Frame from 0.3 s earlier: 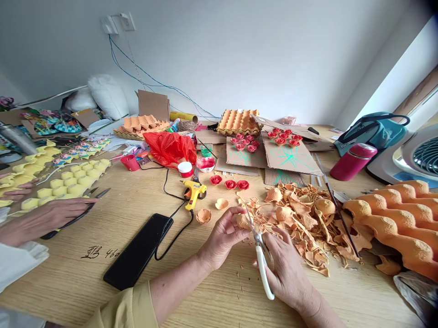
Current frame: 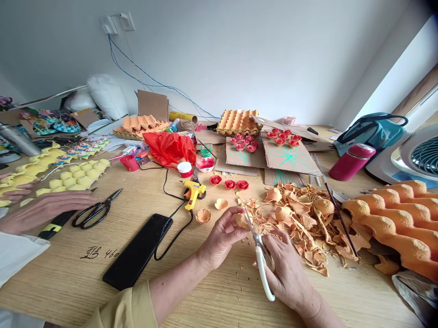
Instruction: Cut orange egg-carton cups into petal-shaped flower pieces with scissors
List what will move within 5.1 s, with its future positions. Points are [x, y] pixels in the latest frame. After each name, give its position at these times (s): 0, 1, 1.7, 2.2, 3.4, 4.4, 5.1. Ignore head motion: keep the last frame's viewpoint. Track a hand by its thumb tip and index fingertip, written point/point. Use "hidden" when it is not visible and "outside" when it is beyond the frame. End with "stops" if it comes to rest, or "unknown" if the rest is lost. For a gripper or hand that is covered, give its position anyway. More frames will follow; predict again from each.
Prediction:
white-handled scissors: [259, 245] [272, 231] [275, 230] [264, 238] [262, 239] [259, 242] [259, 243]
orange egg-carton cup: [242, 221] [248, 227] [252, 249] [246, 235] [243, 218] [244, 224] [244, 225]
left hand: [251, 232]/[244, 214] [257, 241]/[252, 218] [259, 248]/[252, 237] [249, 235]/[249, 220] [246, 224]/[243, 224] [251, 229]/[252, 230] [253, 230]/[252, 232]
right hand: [256, 256]/[264, 261] [258, 243]/[261, 240] [257, 247]/[261, 239] [268, 242]/[259, 259] [264, 249]/[270, 251] [258, 255]/[267, 255] [260, 256]/[267, 256]

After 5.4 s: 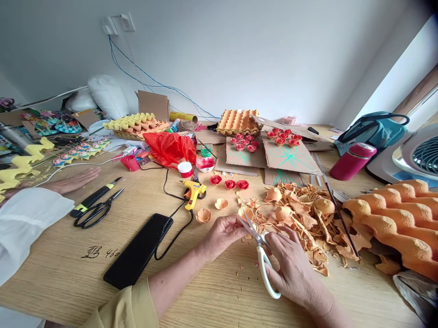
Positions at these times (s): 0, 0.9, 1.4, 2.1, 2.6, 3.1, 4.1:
white-handled scissors: [259, 245] [260, 243] [269, 233] [268, 228] [273, 225] [273, 225] [258, 242]
orange egg-carton cup: [245, 226] [238, 221] [247, 236] [249, 245] [250, 236] [247, 227] [239, 219]
left hand: [254, 229]/[255, 232] [248, 227]/[247, 231] [251, 233]/[249, 233] [260, 250]/[254, 237] [262, 255]/[258, 231] [255, 239]/[252, 220] [248, 231]/[242, 213]
right hand: [259, 257]/[268, 259] [261, 252]/[270, 261] [264, 243]/[271, 250] [256, 248]/[261, 243] [257, 245]/[262, 238] [260, 243]/[262, 240] [254, 258]/[264, 258]

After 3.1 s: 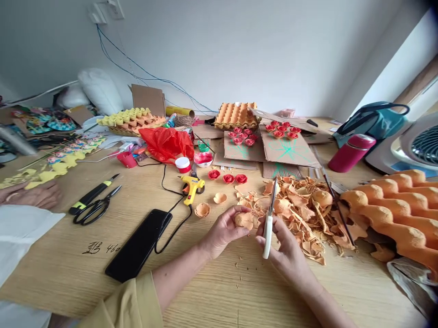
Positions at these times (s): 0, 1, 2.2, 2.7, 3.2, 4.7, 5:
white-handled scissors: [270, 218] [255, 234] [256, 237] [256, 239] [271, 222] [255, 233] [256, 231]
orange egg-carton cup: [244, 220] [236, 212] [237, 214] [236, 210] [246, 220] [238, 212] [239, 212]
left hand: [252, 231]/[249, 213] [246, 224]/[240, 206] [247, 225]/[242, 207] [242, 222]/[238, 204] [253, 231]/[248, 214] [240, 212]/[237, 210] [242, 213]/[238, 212]
right hand: [257, 235]/[260, 232] [252, 250]/[261, 250] [253, 249]/[261, 256] [253, 247]/[266, 258] [257, 237]/[259, 233] [255, 242]/[266, 249] [257, 240]/[266, 245]

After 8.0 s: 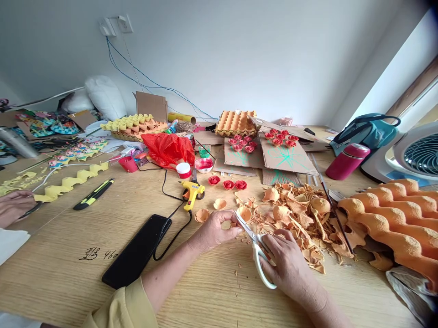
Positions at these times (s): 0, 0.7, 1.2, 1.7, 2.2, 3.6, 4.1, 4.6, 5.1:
white-handled scissors: [257, 243] [270, 229] [266, 228] [277, 225] [261, 237] [257, 242] [258, 243] [257, 243] [262, 234]
orange egg-carton cup: [234, 221] [248, 247] [247, 240] [251, 231] [237, 216] [239, 222] [240, 221] [238, 218] [239, 217]
left hand: [242, 230]/[243, 230] [256, 254]/[253, 243] [256, 247]/[255, 231] [259, 244]/[254, 222] [244, 226]/[239, 209] [250, 232]/[243, 218] [249, 232]/[243, 216] [246, 229]/[240, 212] [243, 225]/[239, 210]
right hand: [256, 250]/[266, 258] [257, 244]/[260, 240] [254, 244]/[258, 241] [259, 238]/[262, 233] [257, 244]/[263, 255] [253, 253]/[260, 254] [253, 255]/[263, 258] [255, 256]/[266, 260] [258, 243]/[264, 255]

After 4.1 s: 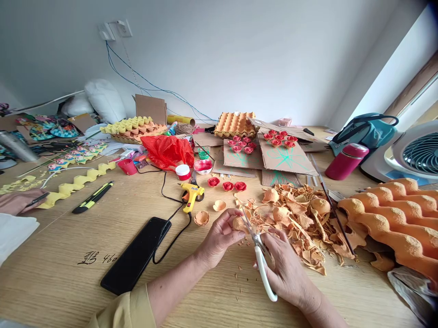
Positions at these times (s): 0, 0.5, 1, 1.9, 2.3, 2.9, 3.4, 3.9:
white-handled scissors: [257, 245] [257, 245] [262, 235] [273, 226] [278, 226] [268, 234] [259, 238] [258, 238]
orange egg-carton cup: [240, 223] [237, 220] [238, 219] [250, 242] [246, 236] [243, 228] [239, 219] [240, 218]
left hand: [248, 234]/[242, 217] [245, 231]/[239, 213] [243, 227]/[239, 211] [252, 236]/[243, 235] [246, 231]/[246, 218] [250, 232]/[246, 226] [244, 224]/[239, 222] [244, 223]/[240, 222]
right hand: [253, 257]/[263, 260] [255, 258]/[266, 262] [258, 245]/[264, 257] [255, 243]/[260, 234] [271, 235]/[265, 239] [264, 240]/[266, 257] [260, 248]/[270, 255] [261, 249]/[265, 248]

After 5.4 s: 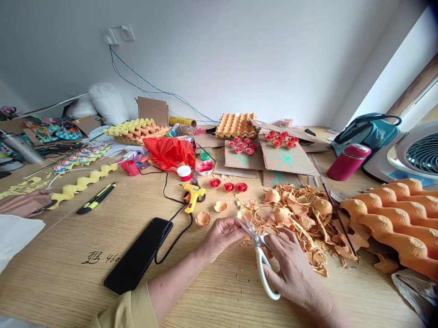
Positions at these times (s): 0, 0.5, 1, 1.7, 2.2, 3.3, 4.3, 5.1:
white-handled scissors: [259, 246] [259, 247] [258, 246] [272, 230] [279, 226] [263, 240] [257, 242] [258, 247]
orange egg-carton cup: [244, 229] [237, 224] [235, 222] [249, 251] [253, 237] [237, 218] [238, 222] [240, 226]
left hand: [249, 231]/[253, 232] [247, 231]/[249, 234] [244, 232]/[245, 233] [257, 253]/[251, 242] [260, 257]/[258, 228] [242, 225]/[238, 207] [245, 231]/[240, 218] [248, 237]/[243, 223]
right hand: [257, 260]/[269, 261] [256, 261]/[270, 264] [259, 255]/[270, 264] [260, 250]/[261, 244] [259, 246]/[263, 233] [260, 250]/[261, 263] [256, 257]/[264, 259] [254, 262]/[265, 262]

